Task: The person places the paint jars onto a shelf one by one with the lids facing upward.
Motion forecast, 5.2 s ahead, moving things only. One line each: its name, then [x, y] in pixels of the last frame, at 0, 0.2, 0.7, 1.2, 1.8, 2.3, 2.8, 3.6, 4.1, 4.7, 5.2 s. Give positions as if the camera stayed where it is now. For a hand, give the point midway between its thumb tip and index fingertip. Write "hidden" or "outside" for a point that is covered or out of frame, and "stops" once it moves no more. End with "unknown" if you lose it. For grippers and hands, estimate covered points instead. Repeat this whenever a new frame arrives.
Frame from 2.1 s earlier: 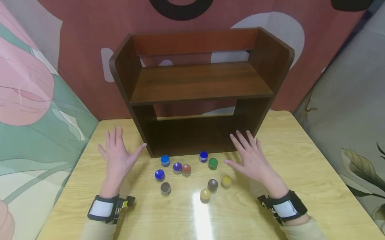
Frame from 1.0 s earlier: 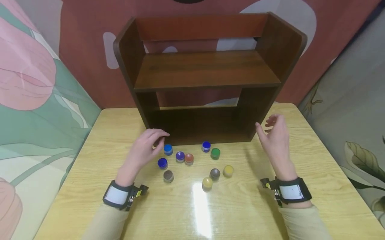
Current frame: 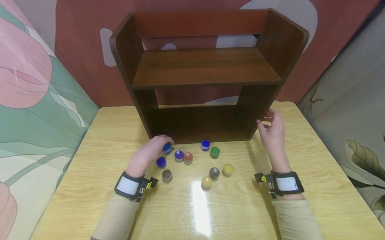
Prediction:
light blue paint jar: [167, 148] [167, 148] [167, 149] [169, 142] [170, 134] [170, 131] [171, 130] [171, 127] [170, 125] [167, 123] [165, 122]
left hand: [172, 149] [172, 150] [171, 151] [175, 140] [175, 132] [176, 130] [175, 130] [174, 127] [173, 126] [171, 124] [168, 121]

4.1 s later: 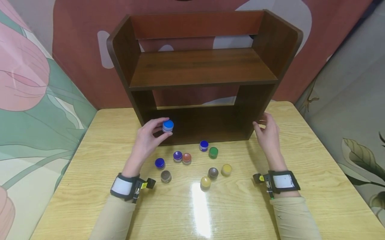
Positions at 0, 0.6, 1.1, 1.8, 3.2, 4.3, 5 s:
light blue paint jar: [168, 126] [165, 124] [163, 122] [162, 122] [159, 118] [155, 106] [154, 94]
left hand: [171, 127] [169, 124] [166, 122] [165, 122] [162, 118] [158, 107] [156, 93]

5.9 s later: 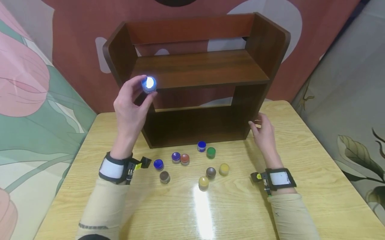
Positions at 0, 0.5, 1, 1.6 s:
light blue paint jar: [149, 84] [148, 79] [148, 77] [147, 73]
left hand: [151, 83] [151, 78] [150, 75] [151, 71]

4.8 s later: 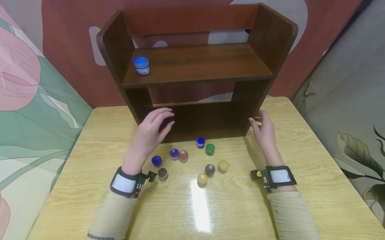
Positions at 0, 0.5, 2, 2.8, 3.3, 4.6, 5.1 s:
left hand: [175, 119] [175, 141] [179, 157] [178, 151] stops

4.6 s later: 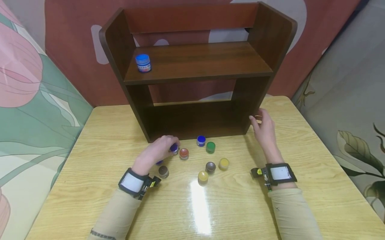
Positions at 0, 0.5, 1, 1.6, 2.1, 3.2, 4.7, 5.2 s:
purple paint jar: [174, 149] [173, 149] [174, 149] [174, 147] [176, 141] [177, 129] [173, 119] [173, 117]
left hand: [178, 151] [178, 150] [177, 152] [178, 148] [181, 143] [181, 130] [176, 119] [176, 118]

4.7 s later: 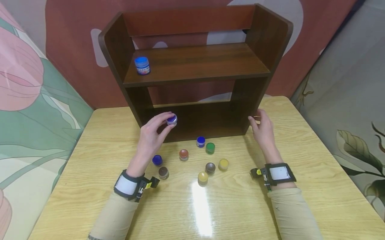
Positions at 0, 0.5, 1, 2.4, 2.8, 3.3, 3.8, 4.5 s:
purple paint jar: [172, 120] [172, 118] [172, 118] [169, 113] [173, 102] [172, 85] [171, 77] [173, 67]
left hand: [175, 120] [175, 119] [175, 119] [173, 114] [176, 103] [176, 85] [176, 76] [178, 66]

